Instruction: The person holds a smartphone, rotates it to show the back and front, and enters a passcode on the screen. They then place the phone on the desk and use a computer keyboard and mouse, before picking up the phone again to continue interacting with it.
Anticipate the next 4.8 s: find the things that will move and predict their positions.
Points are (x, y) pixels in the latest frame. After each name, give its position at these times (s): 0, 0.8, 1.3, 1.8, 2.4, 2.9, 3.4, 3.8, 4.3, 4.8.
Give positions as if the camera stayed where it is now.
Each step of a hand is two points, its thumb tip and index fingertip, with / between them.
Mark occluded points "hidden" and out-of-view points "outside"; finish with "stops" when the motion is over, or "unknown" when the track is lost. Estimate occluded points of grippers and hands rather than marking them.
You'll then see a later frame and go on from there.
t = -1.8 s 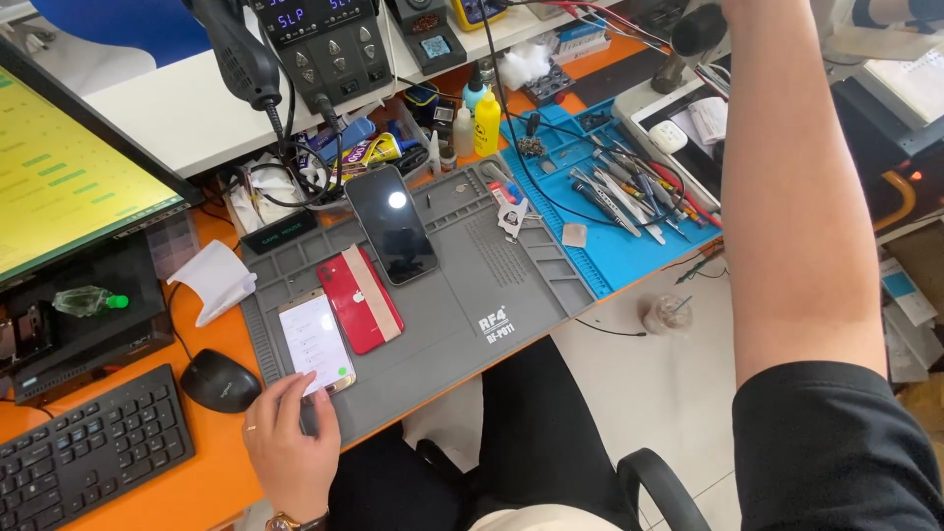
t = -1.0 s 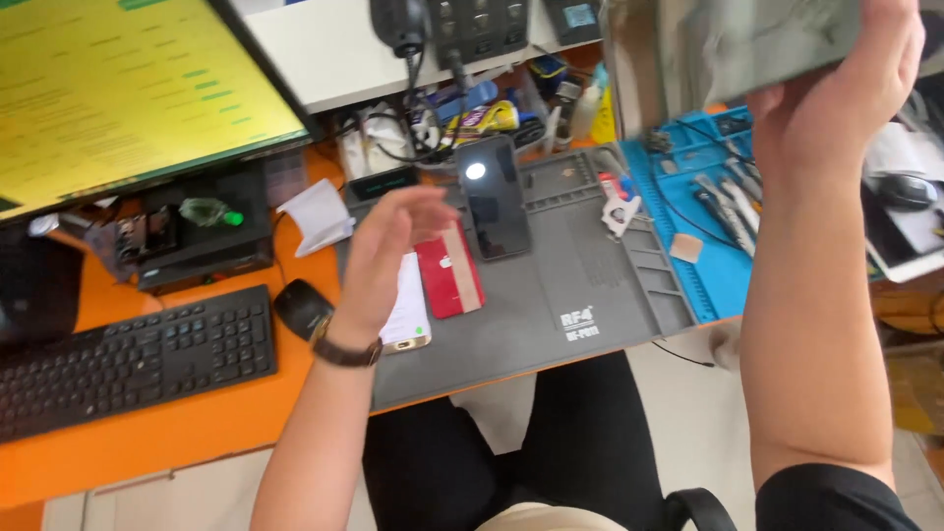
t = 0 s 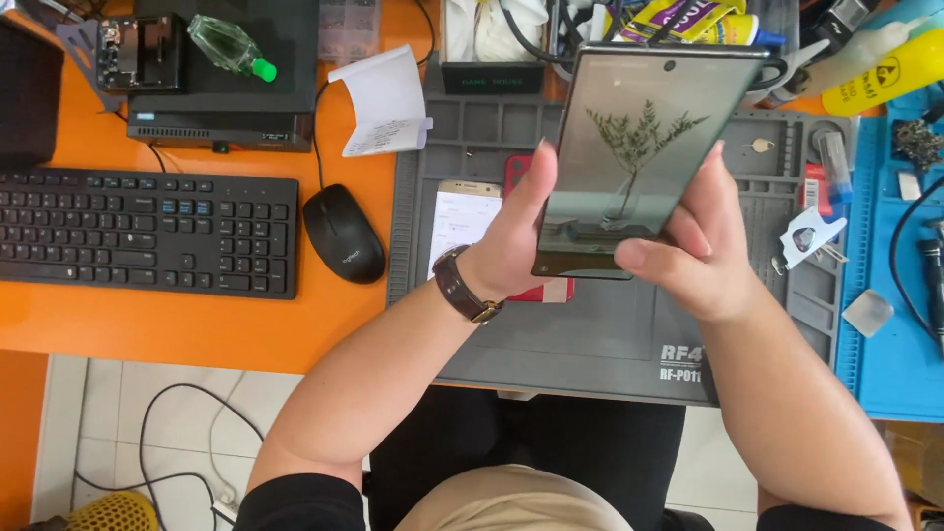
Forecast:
large smartphone with iridescent silver back: (643, 159) (645, 163) (589, 165) (657, 249) (673, 269) (663, 281) (720, 292) (682, 361) (460, 484) (454, 492)
left hand: (545, 147)/(661, 187) (554, 135)/(705, 182) (502, 113)/(655, 132) (617, 208)/(707, 252) (576, 192)/(664, 174) (582, 202)/(660, 190) (536, 156)/(665, 189) (581, 385)/(572, 350) (411, 458)/(400, 455) (391, 456)/(388, 469)
right hand: (627, 244)/(638, 130) (756, 192)/(745, 54) (633, 294)/(655, 240) (677, 357)/(704, 321) (779, 386)/(776, 317) (740, 347)/(750, 333) (870, 354)/(827, 308) (773, 330)/(649, 271) (507, 472)/(467, 444) (489, 441)/(473, 443)

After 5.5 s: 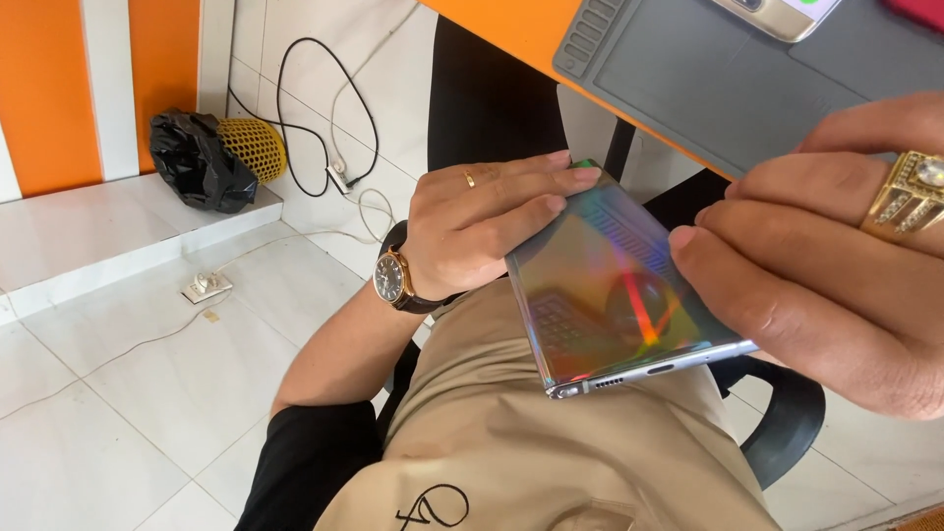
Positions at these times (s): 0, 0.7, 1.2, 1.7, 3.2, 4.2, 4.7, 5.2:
large smartphone with iridescent silver back: (619, 288) (624, 299) (609, 296) (625, 276) outside outside stops
left hand: (561, 214)/(556, 208) (558, 199)/(558, 204) (544, 181)/(539, 200) (532, 232)/(575, 207) outside outside outside outside

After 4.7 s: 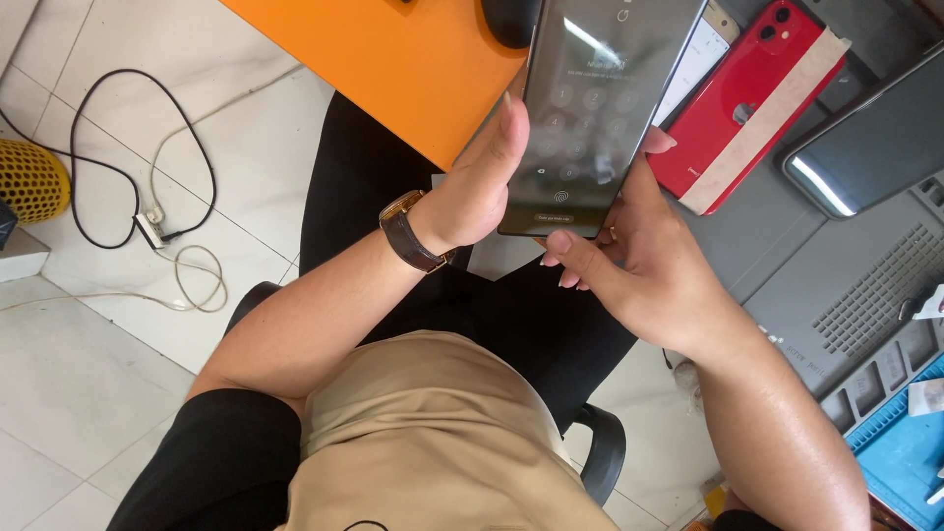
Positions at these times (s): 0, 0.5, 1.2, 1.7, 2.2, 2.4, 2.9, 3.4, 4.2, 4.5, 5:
large smartphone with iridescent silver back: (597, 100) (597, 100) (597, 104) (594, 103) (596, 113) (608, 119) (579, 111) (587, 114) (567, 101) (571, 101) (575, 106)
left hand: (516, 104)/(593, 78) (463, 97)/(592, 88) (464, 98)/(588, 71) (472, 95)/(596, 73) (518, 152)/(517, 100) (520, 115)/(585, 71) (490, 96)/(566, 58) (513, 118)/(557, 62) (510, 63)/(631, 62) (510, 63)/(630, 62) (507, 66)/(625, 97)
right hand: (553, 237)/(574, 166) (552, 241)/(579, 170) (562, 227)/(591, 176) (568, 212)/(586, 206) (590, 198)/(605, 241) (577, 202)/(605, 239) (577, 244)/(618, 119) (550, 258)/(570, 115) (650, 201)/(724, 54) (641, 195)/(719, 57) (621, 201)/(688, 82)

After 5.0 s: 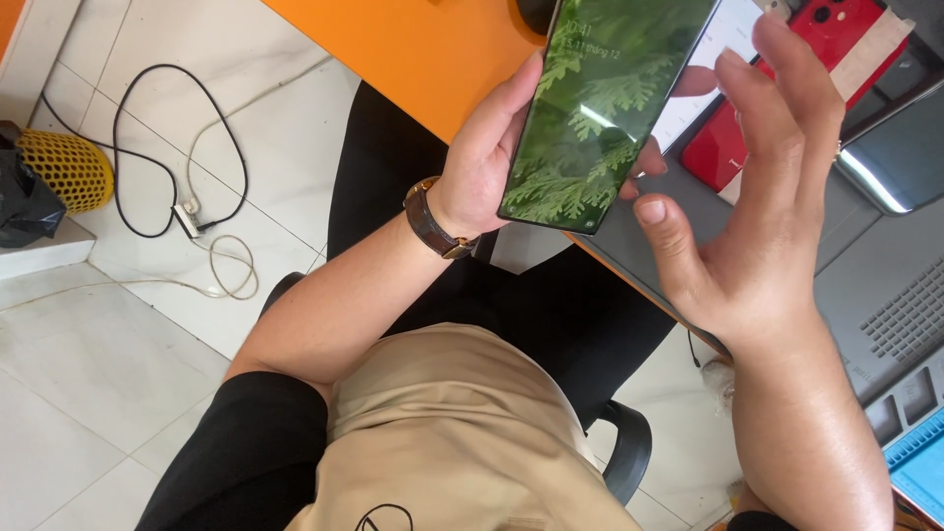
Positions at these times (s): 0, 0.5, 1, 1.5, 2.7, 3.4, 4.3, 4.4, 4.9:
large smartphone with iridescent silver back: (605, 96) (617, 107) (606, 102) (605, 100) (611, 108) stops
left hand: (534, 55)/(657, 86) (541, 81)/(605, 67) (539, 62)/(624, 79) (542, 62)/(628, 78) (510, 54)/(623, 43) (507, 52)/(637, 42) (516, 59)/(641, 56) (514, 57)/(644, 57) (509, 47)/(637, 42)
right hand: (652, 195)/(728, 69) (666, 179)/(714, 49) (594, 226)/(616, 124) (580, 237)/(583, 158) (559, 248)/(559, 158) (625, 192)/(664, 103) (608, 224)/(639, 105) (624, 224)/(651, 111) (593, 270)/(599, 158)

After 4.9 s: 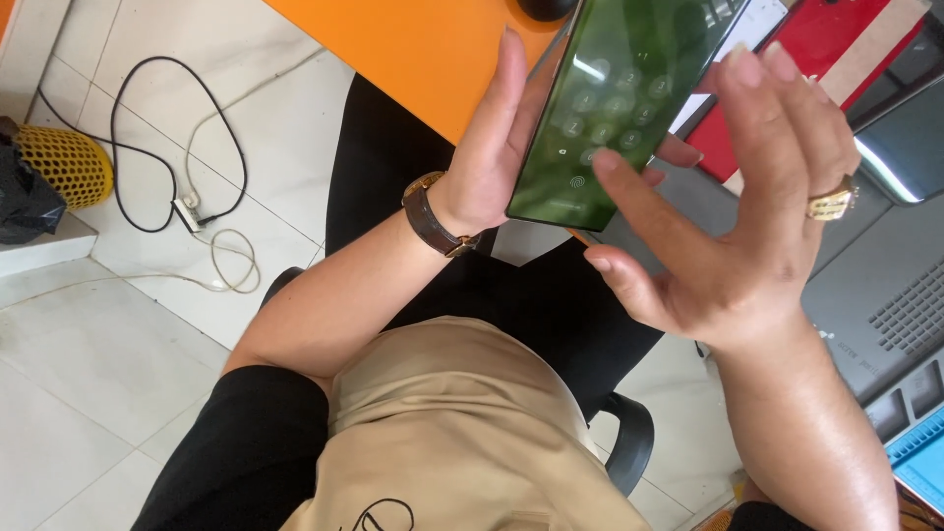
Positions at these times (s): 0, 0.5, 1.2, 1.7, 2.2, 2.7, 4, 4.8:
large smartphone with iridescent silver back: (619, 94) (620, 96) (641, 108) (630, 101) (619, 101) (602, 74) (604, 82) (596, 70)
left hand: (506, 37)/(640, 29) (506, 42)/(636, 27) (525, 61)/(652, 50) (511, 47)/(651, 54) (497, 52)/(625, 21) (493, 19)/(658, 18) (485, 34)/(631, 23) (478, 10)/(650, 38)
right hand: (595, 269)/(601, 152) (626, 243)/(627, 128) (655, 190)/(788, 32) (611, 214)/(634, 97) (581, 233)/(605, 84) (605, 176)/(682, 42) (629, 159)/(669, 76) (638, 181)/(621, 138)

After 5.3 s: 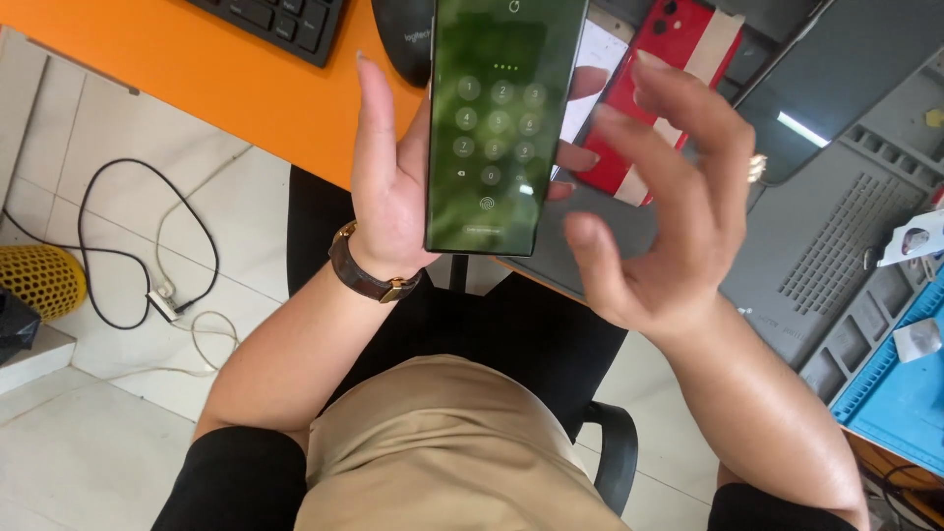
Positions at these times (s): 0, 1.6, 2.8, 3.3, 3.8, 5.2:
black wired computer mouse: (404, 32) (404, 32) (412, 17) (416, 22) (409, 19) (382, 18)
left hand: (361, 64)/(558, 45) outside outside outside outside outside
right hand: (586, 215)/(607, 120) (360, 123)/(371, 35) (379, 34)/outside (378, 33)/outside (371, 32)/outside (345, 33)/outside

